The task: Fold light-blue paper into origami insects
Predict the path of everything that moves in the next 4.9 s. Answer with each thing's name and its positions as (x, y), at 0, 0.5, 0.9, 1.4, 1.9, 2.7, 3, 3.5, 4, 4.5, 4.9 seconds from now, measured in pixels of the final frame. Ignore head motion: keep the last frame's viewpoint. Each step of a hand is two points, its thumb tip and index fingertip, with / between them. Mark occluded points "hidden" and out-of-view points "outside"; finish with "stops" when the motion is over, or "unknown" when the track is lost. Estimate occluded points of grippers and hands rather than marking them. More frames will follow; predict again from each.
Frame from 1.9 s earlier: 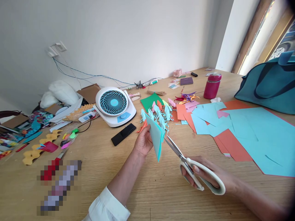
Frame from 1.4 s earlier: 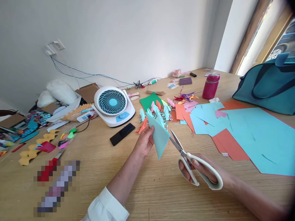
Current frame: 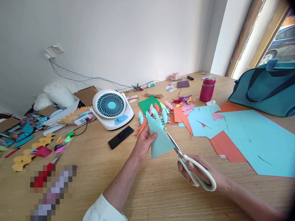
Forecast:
white-handled scissors: (185, 160) (185, 159) (185, 158) (186, 158) (186, 157) (196, 139) (197, 140) (204, 130) (198, 143) (204, 135) (212, 132)
folded light-blue paper triangle: (159, 139) (160, 139) (163, 142) (164, 143) (164, 144) (167, 145) (171, 147) (158, 148) (166, 164) (172, 148) (174, 140)
left hand: (159, 133)/(156, 121) (160, 133)/(157, 122) (163, 136)/(162, 125) (164, 137)/(163, 127) (164, 137)/(163, 128) (163, 138)/(164, 133) (168, 141)/(168, 139) (160, 133)/(162, 133) (183, 159)/(190, 164) (177, 154)/(176, 148) (169, 146)/(174, 138)
right hand: (185, 163)/(183, 173) (186, 162)/(185, 173) (186, 162)/(183, 171) (184, 160)/(182, 169) (185, 160)/(186, 170) (190, 149)/(185, 145) (186, 153)/(185, 145) (197, 139)/(202, 139) (190, 150)/(193, 145) (194, 143)/(196, 139) (197, 138)/(198, 137)

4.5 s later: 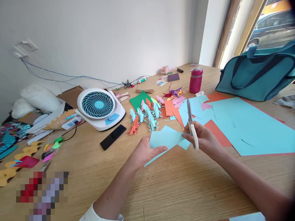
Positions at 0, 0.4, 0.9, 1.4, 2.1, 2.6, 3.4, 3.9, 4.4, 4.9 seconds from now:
white-handled scissors: (192, 126) (199, 122) (192, 128) (183, 140) (179, 151) (177, 154) stops
folded light-blue paper triangle: (162, 142) (163, 134) (175, 138) (166, 151) (155, 149) (153, 151) (151, 151) (150, 151) (152, 153) (154, 154)
left hand: (166, 147)/(166, 142) (158, 140)/(163, 132) (180, 163)/(174, 129) (170, 149)/(173, 147) (159, 138)/(160, 137) (158, 140)/(157, 140) (158, 140)/(156, 137) (157, 140)/(156, 136) (159, 141)/(158, 141) (163, 143)/(160, 145)
right hand: (182, 134)/(185, 131) (185, 130)/(187, 128) (179, 139)/(184, 136) (177, 149)/(179, 145) (176, 161)/(181, 165) (176, 163)/(184, 166) (177, 164)/(182, 167) (174, 160)/(181, 166) (176, 162)/(183, 166) (173, 163)/(185, 164)

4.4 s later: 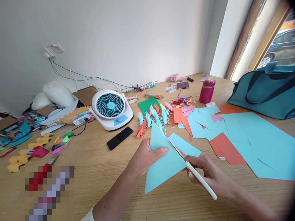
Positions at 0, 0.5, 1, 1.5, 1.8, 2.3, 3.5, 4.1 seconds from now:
white-handled scissors: (189, 165) (189, 164) (190, 146) (191, 148) (191, 146) (250, 143) (276, 151) (276, 151)
folded light-blue paper triangle: (163, 160) (165, 161) (162, 154) (160, 169) (162, 165) (163, 165) (163, 165) (162, 170)
light-blue paper strip: (185, 145) (185, 145) (185, 145) (185, 145) (185, 145) (185, 145) (188, 127) (195, 126)
left hand: (171, 149)/(169, 149) (175, 151)/(171, 152) (167, 144)/(166, 140) (159, 162)/(158, 146) (167, 172)/(163, 154) (167, 170)/(162, 152) (166, 170)/(163, 154) (161, 164)/(161, 153)
right hand: (185, 173)/(193, 178) (183, 174)/(195, 176) (189, 153)/(195, 157) (194, 153)/(199, 154) (195, 152)/(198, 150) (251, 149)/(255, 147) (200, 134)/(199, 134) (176, 162)/(171, 159)

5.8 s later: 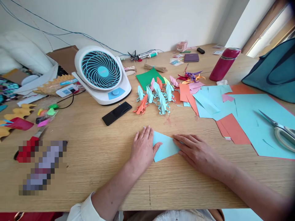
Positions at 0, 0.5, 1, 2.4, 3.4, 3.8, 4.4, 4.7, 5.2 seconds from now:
white-handled scissors: (281, 130) (281, 130) (281, 130) (281, 130) (281, 130) (280, 130) (280, 127) (213, 183) (208, 205)
folded light-blue paper triangle: (162, 145) (165, 145) (166, 146) (174, 168) (172, 173) (175, 175) (206, 204) outside outside
left hand: (160, 142)/(153, 130) (158, 140)/(153, 129) (160, 143)/(161, 131) (172, 157)/(180, 147) (179, 156)/(173, 143) (182, 155)/(178, 149) (222, 182)/(198, 162) (212, 182)/(190, 173) (210, 209)/(187, 183)
right hand: (180, 150)/(173, 141) (196, 156)/(186, 146) (191, 150)/(183, 146) (201, 175)/(189, 162) (205, 174)/(195, 169) outside outside (224, 208)/(227, 212) outside

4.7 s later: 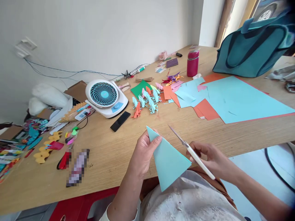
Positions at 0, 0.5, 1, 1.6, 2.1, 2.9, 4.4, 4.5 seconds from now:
white-handled scissors: (191, 151) (187, 165) (185, 168) (184, 170) (183, 170) (180, 170) (178, 171) (178, 171)
folded light-blue paper triangle: (168, 161) (161, 163) (160, 163) (157, 163) (156, 163) (156, 165) stops
left hand: (164, 136)/(159, 139) (163, 148)/(158, 144) (162, 152)/(156, 143) (160, 153)/(154, 143) (160, 155)/(153, 144) (156, 153)/(152, 150) stops
right hand: (187, 157)/(193, 161) (184, 177)/(191, 176) (183, 179)/(188, 177) (181, 180)/(188, 179) (181, 180)/(190, 180) (183, 181)/(187, 181) (179, 184)/(183, 181) (179, 184)/(184, 181)

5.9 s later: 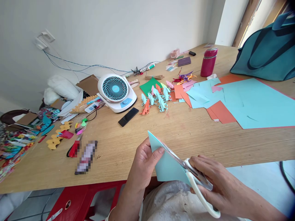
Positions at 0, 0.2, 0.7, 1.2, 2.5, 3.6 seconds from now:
white-handled scissors: (190, 172) (190, 171) (189, 171) (188, 160) (247, 110) (247, 110)
folded light-blue paper triangle: (167, 164) (167, 164) (166, 164) (172, 162) (157, 135) (167, 130)
left hand: (165, 148)/(163, 149) (164, 147)/(163, 150) (164, 147)/(163, 149) (165, 138)/(166, 141) (166, 120)/(168, 122) (162, 121)/(166, 122)
right hand: (191, 183)/(195, 183) (190, 183)/(196, 184) (190, 182)/(195, 184) (188, 171)/(190, 171) (214, 117)/(213, 115) (179, 113)/(180, 113)

